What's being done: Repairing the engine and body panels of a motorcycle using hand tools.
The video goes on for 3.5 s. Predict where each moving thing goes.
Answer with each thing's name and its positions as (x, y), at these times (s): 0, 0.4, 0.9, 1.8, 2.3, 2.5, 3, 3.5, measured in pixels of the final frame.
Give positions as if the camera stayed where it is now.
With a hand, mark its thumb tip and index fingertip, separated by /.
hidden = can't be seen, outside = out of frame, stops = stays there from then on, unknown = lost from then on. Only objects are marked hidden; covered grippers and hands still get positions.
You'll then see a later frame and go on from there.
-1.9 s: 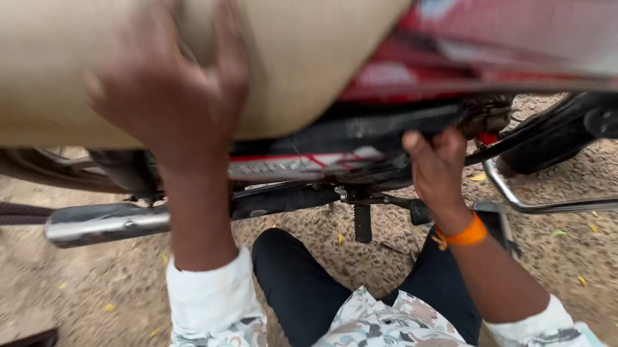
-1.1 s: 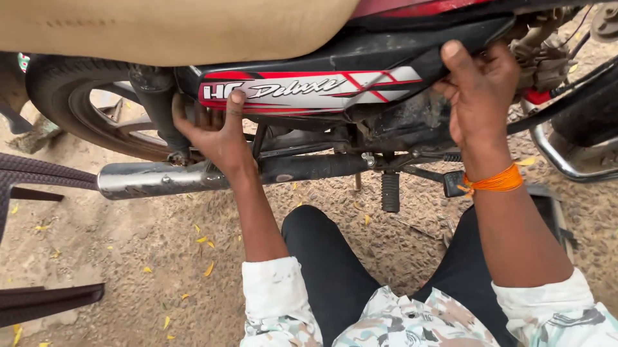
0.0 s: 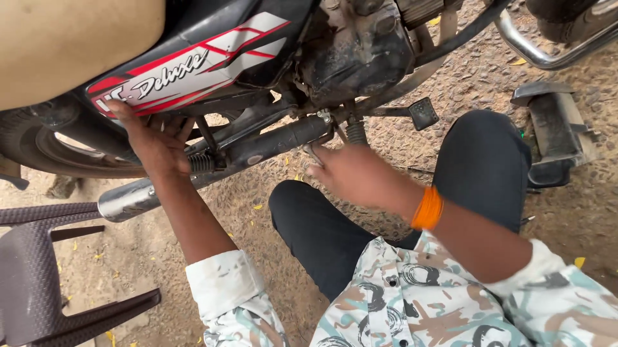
kick-start lever: (317, 154) (314, 176) stops
left hand: (113, 111)/(136, 105) (118, 116)/(157, 103) (122, 116)/(158, 110) (119, 113)/(155, 104) (120, 115)/(157, 113) (120, 113)/(153, 114) (129, 111)/(146, 110) (129, 118)/(145, 124)
right hand: (312, 171)/(317, 152) (285, 66)/(280, 79) (286, 67)/(288, 71) (283, 68)/(286, 72) (286, 71)/(285, 76) (284, 73)/(284, 78) (287, 82)/(283, 84) (276, 83)/(277, 79)

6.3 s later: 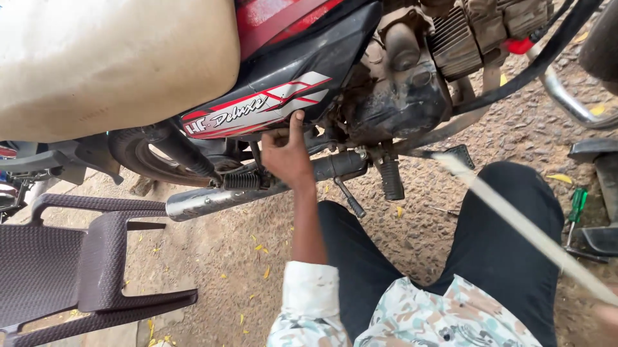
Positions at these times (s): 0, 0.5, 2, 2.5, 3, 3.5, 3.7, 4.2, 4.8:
black HF Deluxe side panel: (280, 89) (259, 86) (230, 109) (230, 109) (230, 109) (230, 109) (232, 93) (246, 84) (279, 79)
T-handle socket wrench: (531, 231) (358, 180) (356, 201) (352, 192) (356, 194) (351, 177) (346, 175) (350, 180) (361, 181)
left hand: (301, 115)/(290, 136) (300, 130)/(281, 127) (342, 149)/(348, 148) (340, 148)/(345, 144) (338, 142)/(344, 141) (320, 120)/(284, 125) (313, 93)/(253, 112) (296, 101)/(247, 107) (301, 121)/(259, 119)
right hand: (550, 302)/(542, 291) (375, 227)/(378, 206) (348, 245)/(378, 210) (354, 243)/(359, 211) (364, 273)/(375, 245) (369, 233)/(357, 213) (358, 227)/(358, 210) (343, 230)/(359, 193) (368, 228)/(365, 205)

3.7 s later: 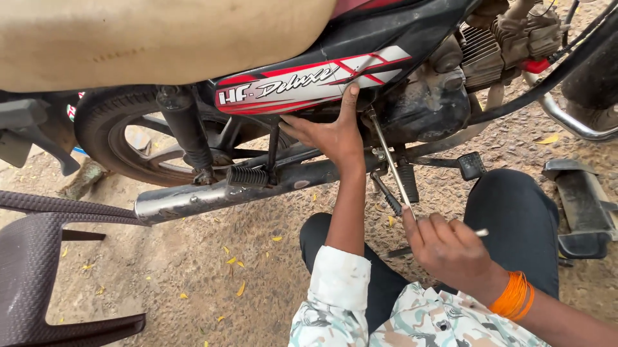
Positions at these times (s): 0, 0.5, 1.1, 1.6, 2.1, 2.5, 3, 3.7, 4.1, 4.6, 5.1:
black HF Deluxe side panel: (338, 67) (339, 62) (348, 66) (337, 67) (337, 67) (337, 67) (337, 67) (337, 67) (343, 78) (362, 65) (347, 71)
T-handle socket wrench: (394, 172) (396, 176) (404, 177) (409, 176) (396, 174) (391, 176) (397, 190) (410, 196) (460, 237) (461, 226) (455, 234)
left hand: (356, 90)/(278, 117) (340, 98)/(272, 112) (338, 121)/(283, 124) (375, 122)/(380, 119) (370, 122)/(374, 119) (368, 122)/(376, 120) (369, 114)/(376, 113) (348, 123)/(321, 123) (313, 127)/(303, 125) (410, 102)/(353, 75) (410, 83)/(399, 45)
right hand: (415, 223)/(412, 206) (397, 229)/(405, 189) (420, 224)/(409, 202) (428, 223)/(434, 198) (432, 226)/(417, 199) (421, 234)/(402, 206) (400, 230)/(414, 217) (445, 271)/(432, 242) (494, 283)/(490, 270) (493, 270)/(489, 257) (487, 273)/(485, 261)

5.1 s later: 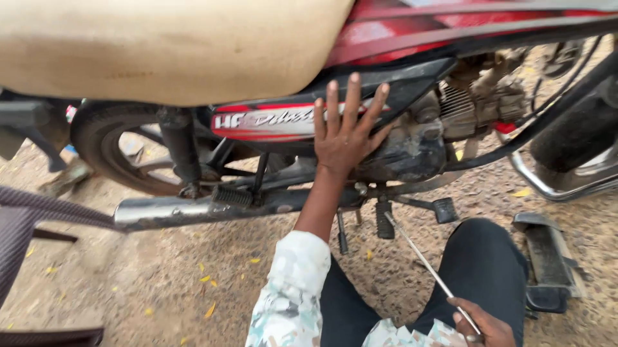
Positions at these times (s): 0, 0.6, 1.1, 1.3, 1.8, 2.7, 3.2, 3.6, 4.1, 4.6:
black HF Deluxe side panel: (333, 101) (338, 105) (386, 100) (402, 93) stops
T-handle socket wrench: (430, 270) (435, 266) (456, 248) (476, 220) (451, 189) (411, 198) (403, 198) (409, 198) (437, 221) (447, 275)
left hand: (394, 120)/(384, 86) (399, 117)/(364, 73) (395, 114)/(357, 76) (391, 118)/(351, 82) (361, 148)/(348, 115) (355, 139)/(353, 114) (355, 134)/(357, 112) (354, 133)/(363, 112) (357, 154)/(346, 127) (350, 228)/(325, 218)
right hand: (456, 313)/(455, 301) (463, 315)/(459, 299) (475, 299)/(470, 280) (486, 271)/(478, 251) (454, 242)/(441, 231) (413, 250)/(410, 228) (398, 255)/(405, 237) (400, 258)/(407, 241) (446, 285)/(438, 245) (449, 284)/(455, 288)

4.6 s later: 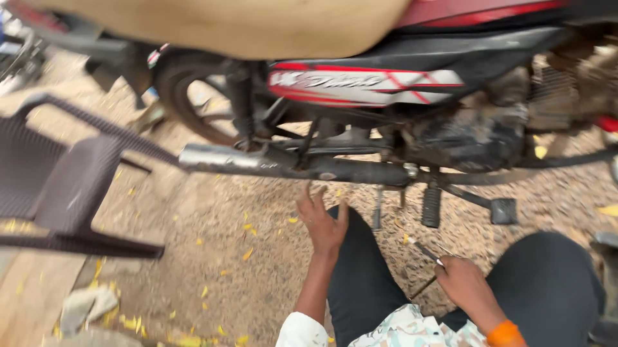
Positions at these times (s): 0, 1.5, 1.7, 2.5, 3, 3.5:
dusty grey-black plastic cover: (608, 260) (544, 195) (561, 185) outside stops
left hand: (343, 199)/(321, 187) (389, 214)/(364, 204) (381, 213)/(359, 210) (388, 225)/(377, 215) (391, 222)/(379, 213) (376, 209)/(365, 197)
right hand: (436, 268)/(443, 273) (531, 233)/(538, 236) (550, 226)/(553, 229) (502, 262)/(510, 256) (513, 271)/(504, 273) (484, 272)/(489, 269)

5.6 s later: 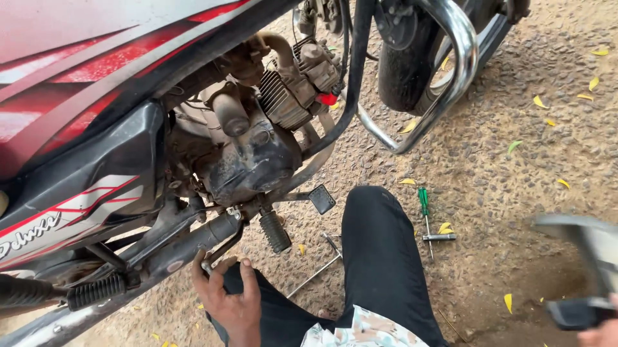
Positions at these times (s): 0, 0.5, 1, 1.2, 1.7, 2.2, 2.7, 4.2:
dusty grey-black plastic cover: (584, 265) (473, 220) (452, 236) stops
left hand: (245, 258)/(233, 258) (236, 246)/(222, 244) (231, 240)/(215, 234) (231, 241)/(214, 234) (227, 241)/(211, 233) (225, 238)/(208, 231) (206, 247)/(189, 243) (237, 202)/(226, 195)
right hand: (593, 291)/(579, 312) (473, 244)/(482, 249) (399, 193)/(412, 187) (342, 172)/(344, 169) (276, 194)/(278, 185) (253, 145)/(250, 118) (416, 174)/(421, 174) (258, 237)/(247, 215)

